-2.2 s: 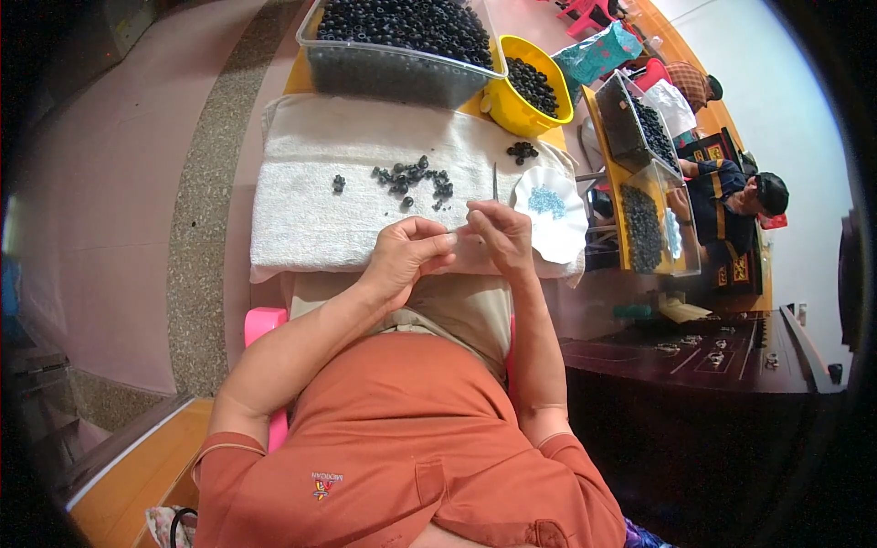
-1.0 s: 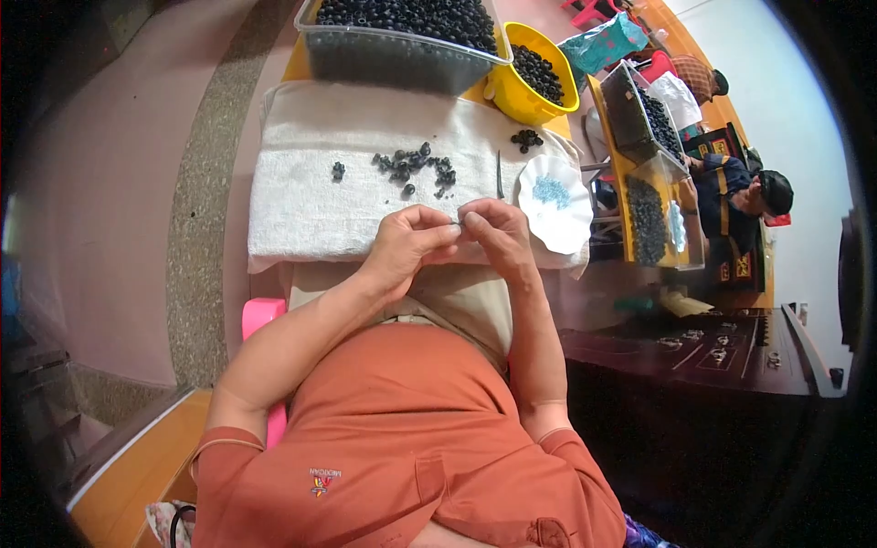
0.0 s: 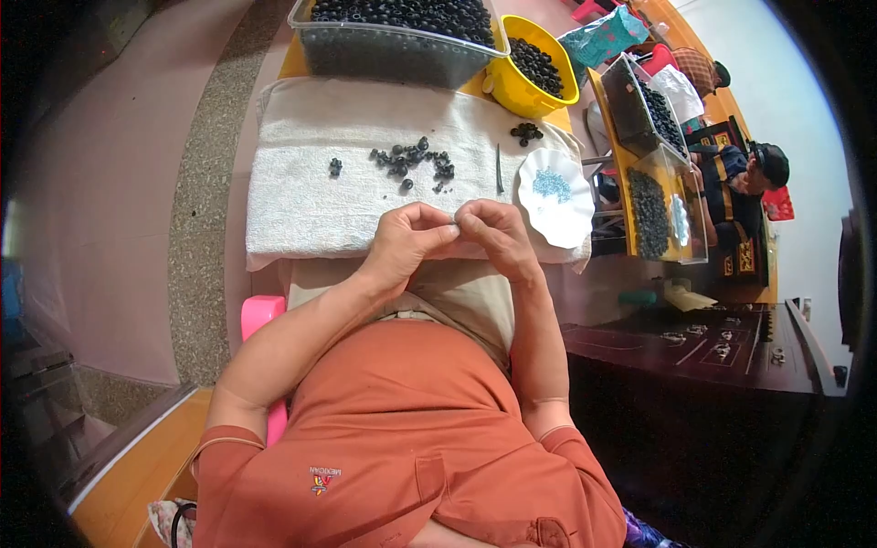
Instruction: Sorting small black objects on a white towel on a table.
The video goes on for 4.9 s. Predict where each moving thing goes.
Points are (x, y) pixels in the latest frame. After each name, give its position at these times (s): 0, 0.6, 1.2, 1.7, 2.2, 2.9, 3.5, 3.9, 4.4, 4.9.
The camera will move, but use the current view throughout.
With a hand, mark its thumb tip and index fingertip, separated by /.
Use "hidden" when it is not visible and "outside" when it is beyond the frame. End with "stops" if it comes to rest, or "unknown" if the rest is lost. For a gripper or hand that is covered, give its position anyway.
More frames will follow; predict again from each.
right hand: (462, 217)/(460, 224) (462, 217)/(455, 218) (465, 218)/(456, 217) (467, 220)/(460, 220) (462, 219)/(458, 213) (450, 227)/(460, 204) (450, 229)/(455, 205) (465, 217)/(460, 207) (473, 211)/(464, 198) (470, 223)/(463, 217)

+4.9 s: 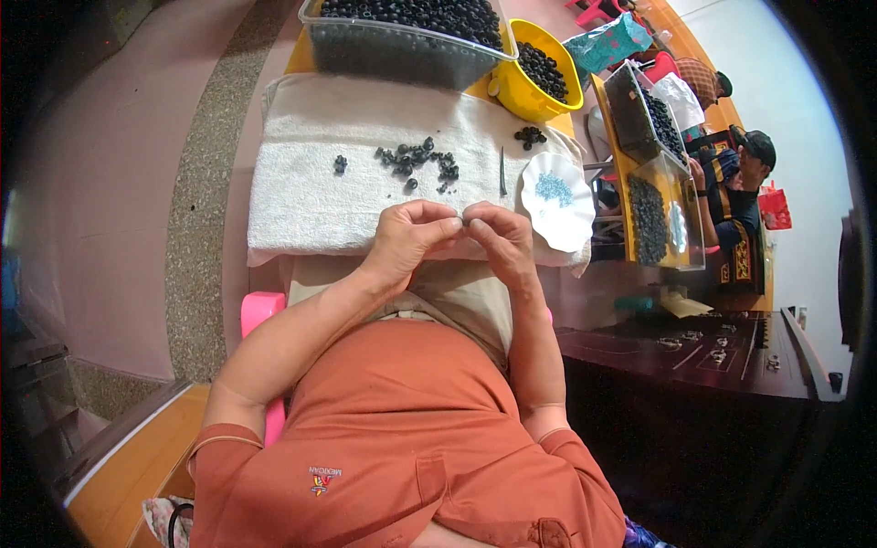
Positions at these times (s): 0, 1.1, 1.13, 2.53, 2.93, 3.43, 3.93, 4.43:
right hand: (473, 224)/(466, 218) (471, 221)/(464, 221) (470, 221)/(464, 221) (447, 225)/(455, 207) (448, 224)/(464, 208) (451, 223)/(468, 205) (454, 224)/(471, 206) (470, 217)/(460, 215)

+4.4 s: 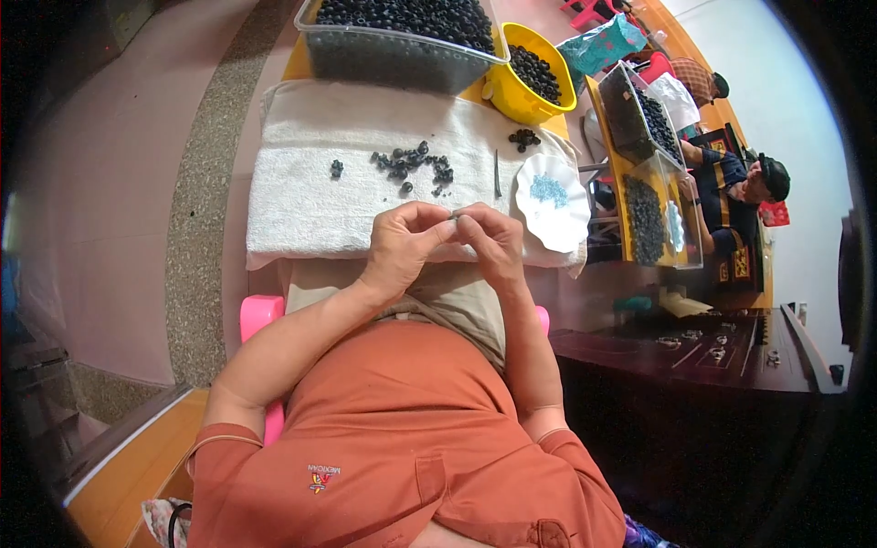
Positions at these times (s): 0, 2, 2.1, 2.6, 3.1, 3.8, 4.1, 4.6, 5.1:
small black plastic piece: (455, 215) (513, 183) hidden hidden hidden hidden hidden hidden hidden
small black plastic ring: (406, 186) (406, 186) (406, 186) (406, 186) (406, 186) (406, 186) (406, 184) (438, 190) (441, 202)
left hand: (454, 224)/(452, 219) (449, 224)/(447, 222) (450, 225)/(449, 222) (448, 231)/(451, 228) (455, 249)/(460, 244) (466, 258)/(468, 253) (469, 258)/(466, 258) (440, 209)/(437, 213) (435, 204)/(437, 205)
right hand: (465, 219)/(455, 217) (508, 188)/(517, 176) (538, 150)/(549, 141) (568, 115)/(569, 112) (557, 219)/(560, 206) (451, 206)/(449, 185) (417, 202)/(414, 183) (445, 197)/(448, 190) (443, 222)/(443, 208)

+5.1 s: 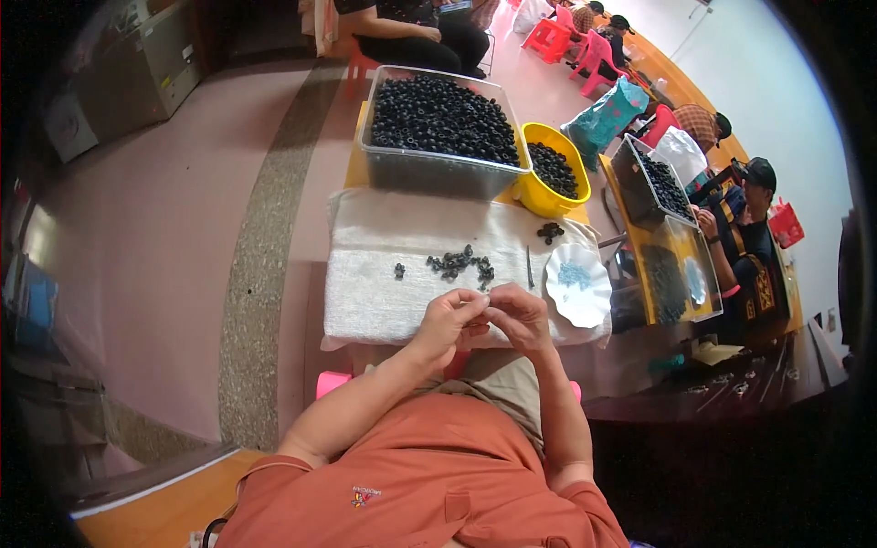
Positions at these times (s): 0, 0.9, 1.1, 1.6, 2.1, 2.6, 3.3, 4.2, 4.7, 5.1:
small black plastic ring: (486, 297) (496, 315) (496, 317) (500, 322) (499, 319) (494, 318) (496, 320) (495, 321) (497, 322) (503, 327)
left hand: (482, 299)/(483, 299) (489, 317)/(488, 308) (490, 318)/(489, 309) (492, 322)/(493, 316) (485, 314)/(486, 308) (484, 314)/(484, 310) (488, 316)/(487, 314) (488, 318)/(487, 314) (489, 318)/(491, 313) (495, 324)/(498, 321)
right hand: (488, 312)/(487, 300) (488, 327)/(492, 315) (489, 326)/(492, 318) (495, 335)/(491, 320) (493, 324)/(494, 311) (569, 302)/(568, 296) (570, 300)/(571, 299) (569, 298)/(572, 290) (574, 293)/(572, 294) (509, 336)/(512, 328)

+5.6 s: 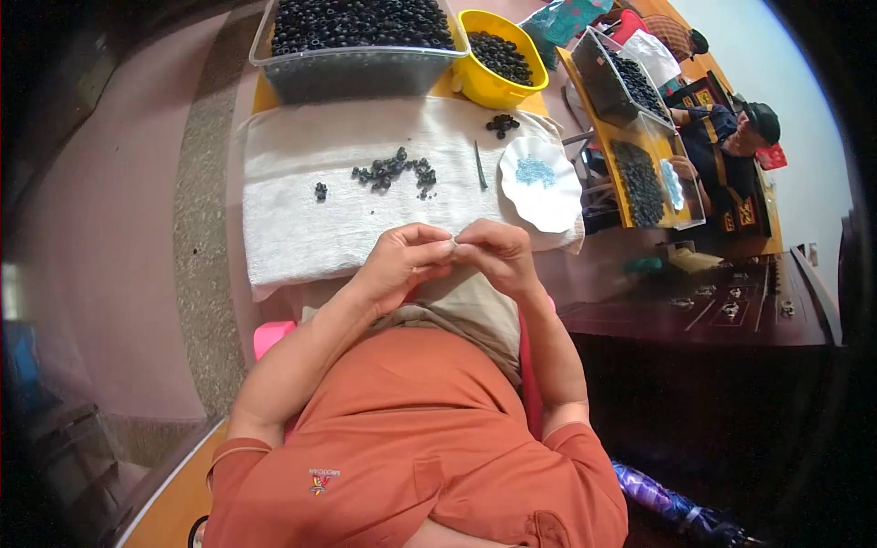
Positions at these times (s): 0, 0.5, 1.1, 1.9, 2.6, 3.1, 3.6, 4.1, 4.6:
small black plastic ring: (454, 244) (452, 239) (446, 239) (449, 235) (445, 233) (443, 227) (445, 228) (439, 223) (439, 222)
small black plastic cap: hidden hidden hidden hidden hidden hidden (423, 190) (447, 195) (449, 199)
left hand: (446, 243)/(448, 240) (442, 242)/(445, 239) (435, 234)/(437, 230) (440, 234)/(443, 234) (441, 236)/(440, 236) (434, 226)/(434, 223) stops
right hand: (459, 251)/(460, 249) (462, 241)/(458, 238) (451, 246)/(450, 241) (454, 237)/(452, 234) (449, 248)/(446, 233) (448, 206)/(445, 199) (431, 201)/(432, 191) (453, 206)/(449, 194) (453, 206)/(449, 196)

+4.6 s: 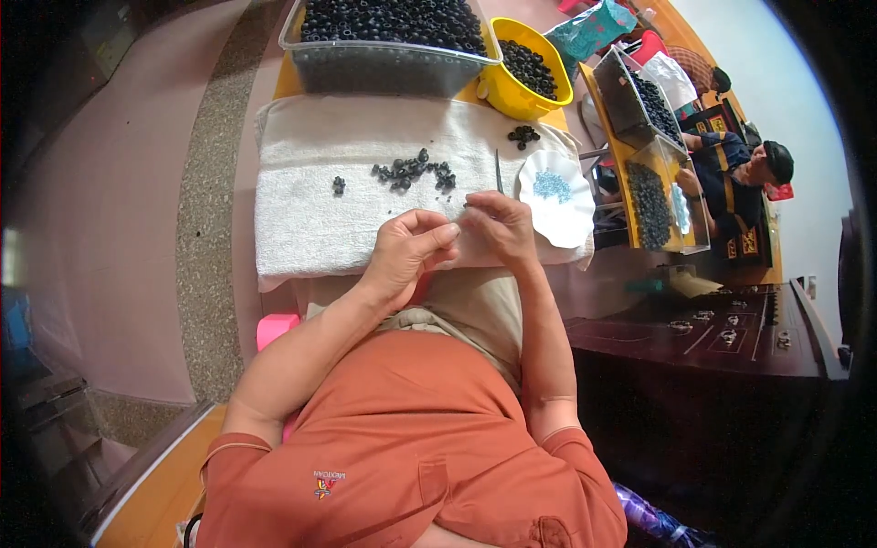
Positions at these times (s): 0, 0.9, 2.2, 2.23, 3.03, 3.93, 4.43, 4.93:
small black plastic cap: (466, 205) (469, 220) (458, 221) (457, 221) (452, 221) hidden hidden hidden
right hand: (469, 212)/(466, 203) (474, 226)/(469, 219) (459, 240)/(455, 225) (458, 242)/(454, 224) (447, 244)/(453, 223) (519, 150)/(526, 140) (525, 114)/(527, 107) (446, 191)/(447, 176)

